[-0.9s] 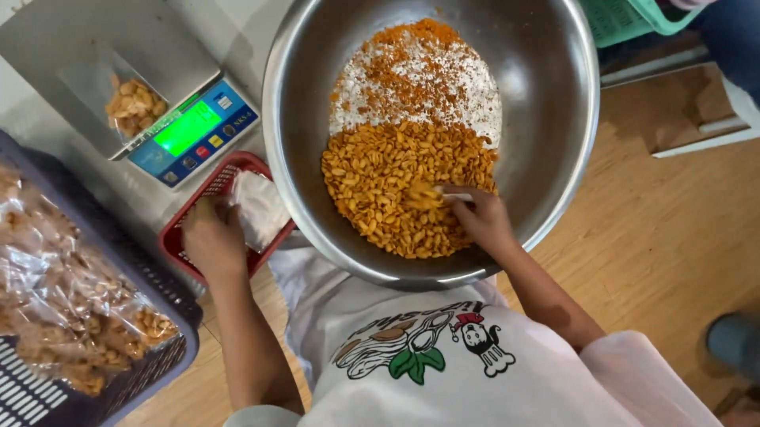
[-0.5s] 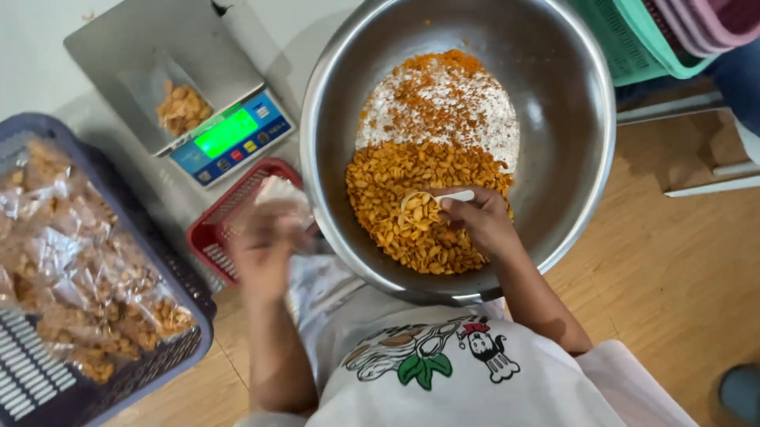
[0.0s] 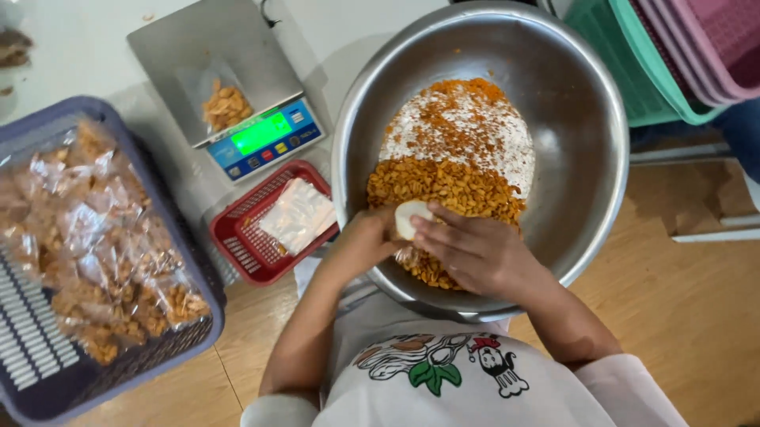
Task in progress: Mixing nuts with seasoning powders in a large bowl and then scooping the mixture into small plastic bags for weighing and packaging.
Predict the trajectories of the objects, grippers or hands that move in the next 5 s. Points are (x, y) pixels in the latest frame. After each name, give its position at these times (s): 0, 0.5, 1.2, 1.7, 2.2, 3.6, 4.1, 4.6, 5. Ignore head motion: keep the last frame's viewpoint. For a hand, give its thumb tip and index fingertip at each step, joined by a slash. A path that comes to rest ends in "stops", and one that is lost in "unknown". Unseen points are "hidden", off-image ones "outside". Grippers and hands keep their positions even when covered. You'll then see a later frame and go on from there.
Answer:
small white plastic scoop: (412, 219) (525, 183) (508, 179) (494, 230) (442, 220) (442, 196) (431, 190) (469, 193) (434, 202)
small clear plastic bag of nuts: (222, 102) (239, 107) hidden hidden hidden hidden hidden hidden hidden
small clear plastic bag of nuts: (404, 247) (214, 92) (215, 94) (215, 94) (215, 94) (234, 103) (407, 223) (170, 82) (222, 100)
small clear plastic bag of nuts: hidden hidden hidden hidden (359, 242) (221, 92) (221, 92) (221, 92) (287, 177)
left hand: (416, 250)/(411, 214) (221, 93)/(200, 80) (86, 106)/(61, 111) (279, 207)/(270, 203) (354, 231)/(357, 231) (184, 108)/(191, 113) (422, 238)/(424, 204) (174, 81)/(140, 77) (255, 175)/(257, 159)
right hand: (444, 246)/(427, 239) (532, 211)/(543, 199) (522, 200)/(529, 189) (493, 240)/(506, 247) (467, 217)/(463, 208) (457, 210)/(450, 197) (463, 215)/(451, 202) (491, 216)/(485, 204) (453, 203)/(440, 191)

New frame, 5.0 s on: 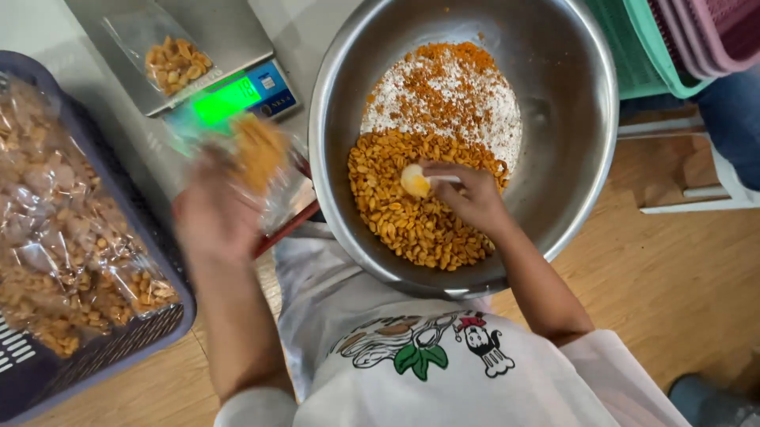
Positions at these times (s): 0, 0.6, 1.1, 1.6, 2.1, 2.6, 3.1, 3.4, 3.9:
small white plastic scoop: (417, 181) (426, 197) (475, 164) (410, 172) (419, 179) (425, 197) (458, 186) (455, 179) (435, 183)
small clear plastic bag of nuts: (171, 61) (171, 61) (171, 61) (191, 68) (362, 240) (405, 235) (183, 59) stops
small clear plastic bag of nuts: (255, 154) (399, 239) (153, 35) (148, 46) (148, 46) (148, 46) (100, 14) outside hidden
left hand: (217, 152)/(218, 133) (407, 264)/(409, 205) (185, 65)/(159, 43) (137, 79)/(134, 96) (369, 265)/(378, 195) (411, 233)/(414, 209) (50, 9)/(26, 7) outside (264, 185)/(250, 177)
right hand: (436, 182)/(423, 170) (455, 215)/(443, 201) (490, 181)/(487, 171) (430, 182)/(416, 172) (441, 182)/(430, 174) (451, 204)/(445, 193) (486, 189)/(485, 180) (479, 185)/(476, 171) (448, 201)/(442, 194)

